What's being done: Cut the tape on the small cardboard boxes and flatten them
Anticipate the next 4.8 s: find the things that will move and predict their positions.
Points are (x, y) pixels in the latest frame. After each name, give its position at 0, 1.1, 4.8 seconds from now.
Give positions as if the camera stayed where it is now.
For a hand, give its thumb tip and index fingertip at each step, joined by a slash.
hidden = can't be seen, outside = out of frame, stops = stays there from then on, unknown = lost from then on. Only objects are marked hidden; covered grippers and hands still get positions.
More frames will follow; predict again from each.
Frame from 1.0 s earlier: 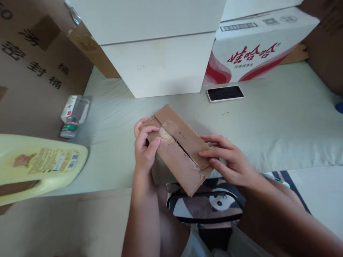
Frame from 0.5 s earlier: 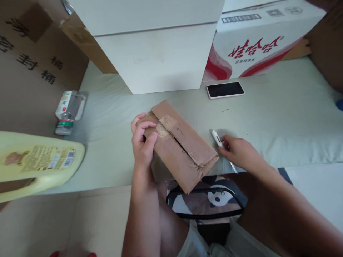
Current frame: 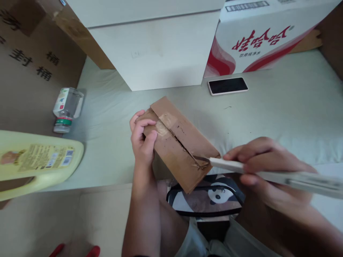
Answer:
small taped brown cardboard box: (181, 143) (179, 144) (176, 114)
white utility knife: (271, 176) (268, 184) (228, 132)
right hand: (234, 176)/(239, 176) (225, 180)/(231, 184) (245, 125)/(235, 123)

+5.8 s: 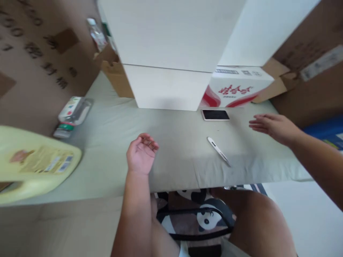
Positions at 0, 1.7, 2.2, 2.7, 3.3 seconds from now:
small taped brown cardboard box: hidden (191, 154) (174, 135) (197, 145) (186, 156)
left hand: (141, 137)/(145, 137) (163, 147)/(161, 139) (132, 142)/(135, 137) (175, 156)/(171, 158) (167, 141)/(159, 130)
right hand: (254, 113)/(255, 117) (212, 151)/(214, 133) (207, 158)/(195, 147) (215, 162)/(207, 153) (221, 150)/(216, 147)

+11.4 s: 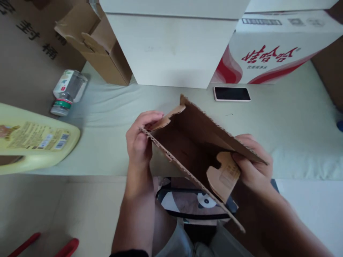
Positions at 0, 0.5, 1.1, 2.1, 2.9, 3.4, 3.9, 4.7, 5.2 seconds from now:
white utility knife: (230, 136) (230, 136) (230, 136) (230, 136) (230, 136) (228, 128) (235, 143) (261, 199) (267, 208)
small taped brown cardboard box: (198, 153) (203, 159) (204, 148) (206, 132) (189, 156) (188, 156) (189, 153) stops
left hand: (144, 128)/(162, 124) (162, 132)/(165, 127) (155, 128)/(149, 110) (165, 129)/(177, 138) (158, 129)/(168, 126) (158, 128)/(167, 127) (161, 128)/(171, 127) stops
right hand: (234, 153)/(228, 145) (248, 169)/(217, 150) (236, 170)/(217, 159) (232, 148)/(231, 125) (212, 149)/(203, 142) (224, 136)/(225, 136) unknown

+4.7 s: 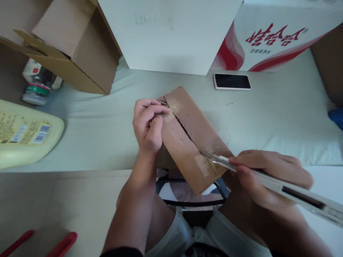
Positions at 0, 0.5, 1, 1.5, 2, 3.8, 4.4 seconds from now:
white utility knife: (279, 187) (285, 196) (283, 149) (242, 138) (217, 131) hidden hidden
small taped brown cardboard box: (193, 140) (194, 140) (194, 138) (186, 134) (172, 137) (188, 130) (191, 118)
left hand: (159, 112)/(169, 115) (159, 113)/(168, 115) (156, 112)/(166, 112) (143, 109)/(150, 99) (133, 112)/(129, 92) unknown
right hand: (233, 169)/(231, 172) (244, 175)/(235, 181) (271, 156)/(259, 150) (215, 138)/(211, 133) (208, 141)/(200, 141) (241, 144)/(214, 123) (244, 140)/(220, 125)

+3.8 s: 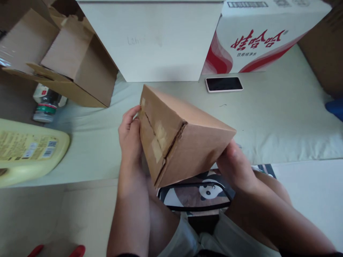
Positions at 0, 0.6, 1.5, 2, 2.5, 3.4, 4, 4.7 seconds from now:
small taped brown cardboard box: (181, 136) (183, 124) (190, 109) (198, 111) (201, 106) (197, 107) stops
right hand: (229, 146)/(206, 127) (232, 141)/(211, 128) (208, 143)/(219, 115) unknown

